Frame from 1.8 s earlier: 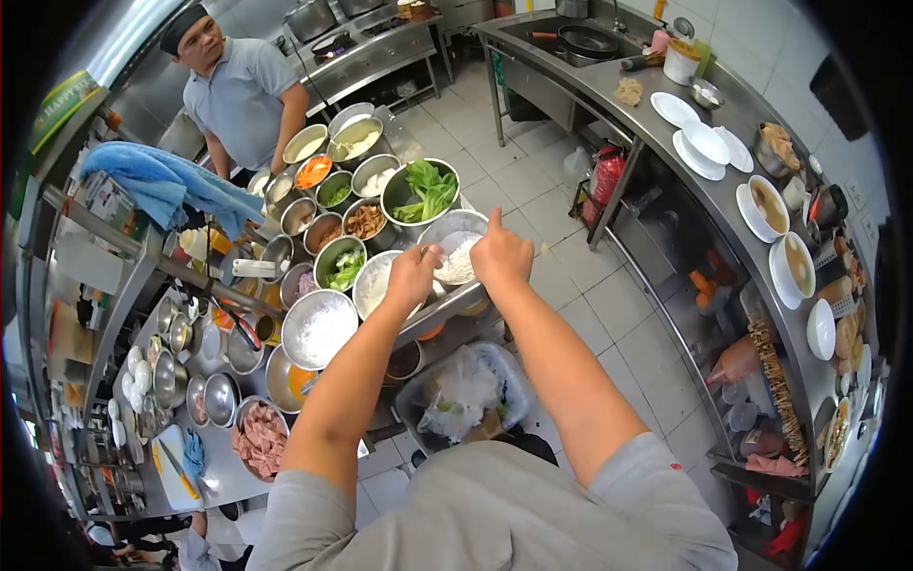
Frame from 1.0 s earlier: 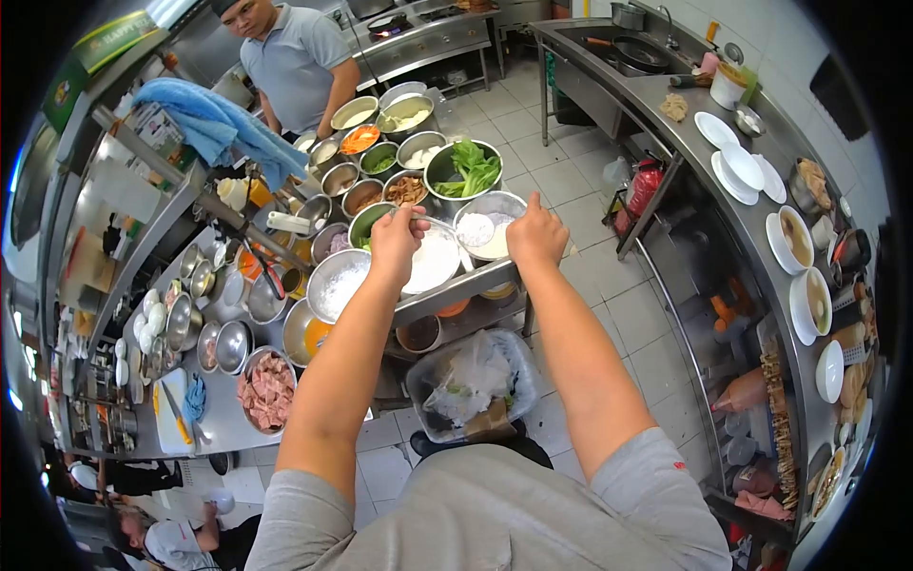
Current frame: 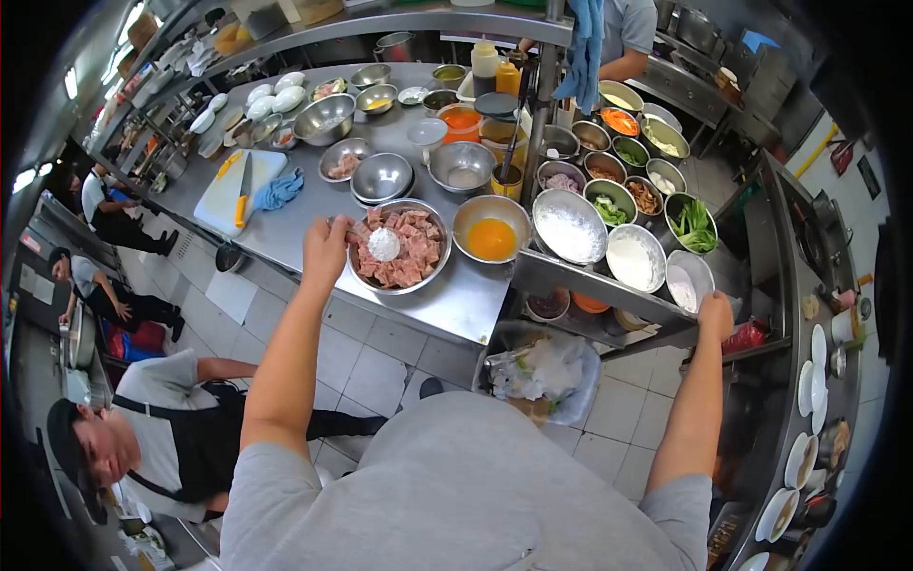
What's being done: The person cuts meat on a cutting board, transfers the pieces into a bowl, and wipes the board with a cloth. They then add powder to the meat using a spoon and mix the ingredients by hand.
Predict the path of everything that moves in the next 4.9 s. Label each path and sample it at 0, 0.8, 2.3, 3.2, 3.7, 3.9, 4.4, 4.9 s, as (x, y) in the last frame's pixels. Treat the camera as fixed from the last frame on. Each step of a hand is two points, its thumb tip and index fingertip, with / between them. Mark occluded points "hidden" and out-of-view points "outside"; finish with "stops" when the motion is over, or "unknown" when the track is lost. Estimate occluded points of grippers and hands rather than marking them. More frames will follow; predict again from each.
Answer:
metal spoon: (378, 243) (349, 243) (710, 290) (704, 279) (654, 266) (520, 243) (371, 221) (342, 231)
left hand: (343, 211)/(351, 221) (313, 218)/(320, 225) (701, 287)/(702, 284) (699, 230)/(699, 242) (624, 186)/(631, 205) (460, 172)/(474, 192) (335, 208)/(345, 214) (305, 221)/(313, 225)

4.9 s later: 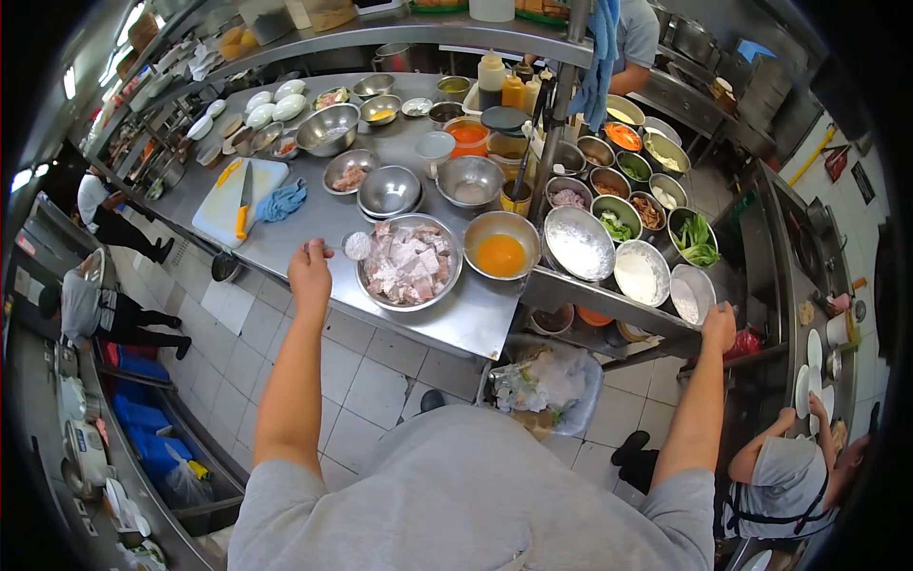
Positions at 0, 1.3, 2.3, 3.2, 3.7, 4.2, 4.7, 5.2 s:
metal spoon: (354, 247) (415, 263) (680, 305) (636, 228) (381, 218) (431, 230) (696, 289) (688, 304)
left hand: (316, 236)/(323, 240) (393, 265)/(396, 262) (708, 309)/(706, 308) (602, 198)/(610, 200) (371, 234)/(373, 227) (390, 242)/(398, 236) (700, 299)/(707, 292) (507, 308)/(506, 281)

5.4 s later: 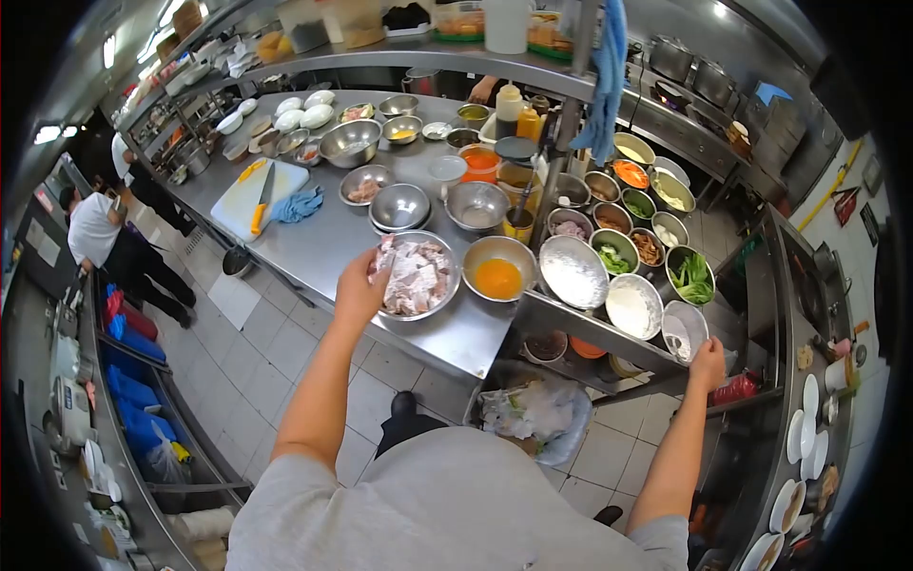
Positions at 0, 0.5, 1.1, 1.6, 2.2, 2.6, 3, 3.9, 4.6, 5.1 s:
large steel mixing bowl: (414, 276) (406, 273) (402, 270) (397, 268) (386, 270) stops
raw meat pieces: (414, 277) (414, 277) (406, 275) (408, 277) (403, 282) (402, 285) (389, 281) (404, 291) (398, 276) (401, 286)
left hand: (390, 267)/(378, 251) (417, 265)/(411, 237) (398, 280)/(417, 218) (398, 286)/(425, 226) (401, 259)/(408, 240) (400, 263)/(422, 246) (382, 268)/(404, 249) (381, 296)/(402, 264) (376, 272)/(383, 236) (390, 278)/(403, 248)
right hand: (710, 337)/(716, 335) (515, 411)/(543, 407) (426, 304)/(443, 301) (392, 297)/(434, 276) (413, 260)/(415, 265) (412, 249)/(427, 261) (396, 242)/(402, 252) (390, 245)/(416, 252) (404, 254)/(434, 257) (399, 257)/(404, 264)

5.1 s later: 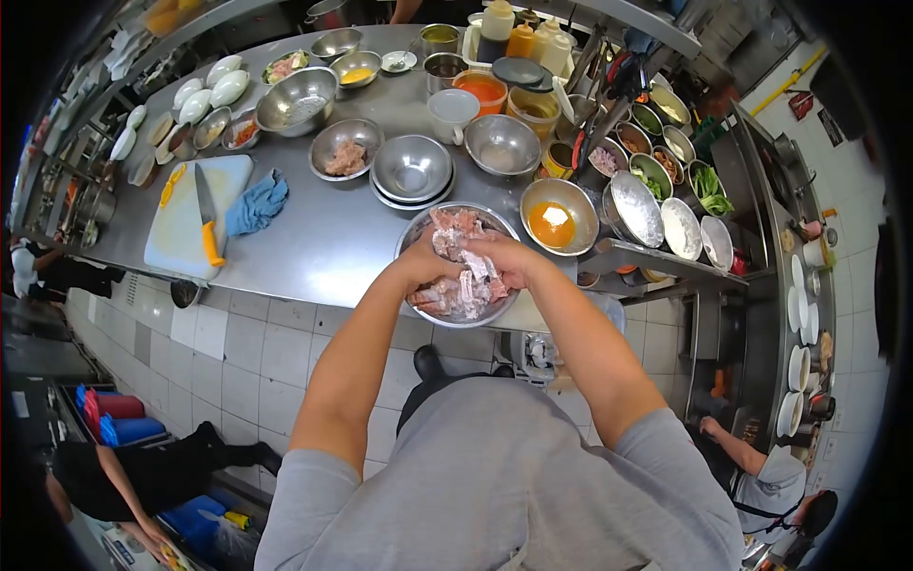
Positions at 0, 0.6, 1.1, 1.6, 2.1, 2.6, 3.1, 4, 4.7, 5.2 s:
raw meat pieces: (461, 268) (460, 263) (455, 265) (463, 266) (466, 263) (465, 256) (455, 258) (454, 258) (442, 267) (457, 262)
left hand: (462, 270)/(448, 222) (430, 277)/(426, 236) (423, 291)/(413, 263) (444, 295)/(432, 266) (473, 296)/(468, 245) (468, 265)/(433, 203) (461, 265)/(437, 217) (417, 223)/(409, 217) (397, 258)/(392, 246) (436, 275)/(427, 258)
right hand: (461, 238)/(456, 241) (479, 278)/(487, 234) (489, 271)/(489, 240) (503, 264)/(508, 239) (490, 248)/(493, 228) (484, 262)/(470, 262) (477, 231)/(452, 241) (471, 288)/(469, 272) (473, 280)/(458, 267) (502, 294)/(494, 265)

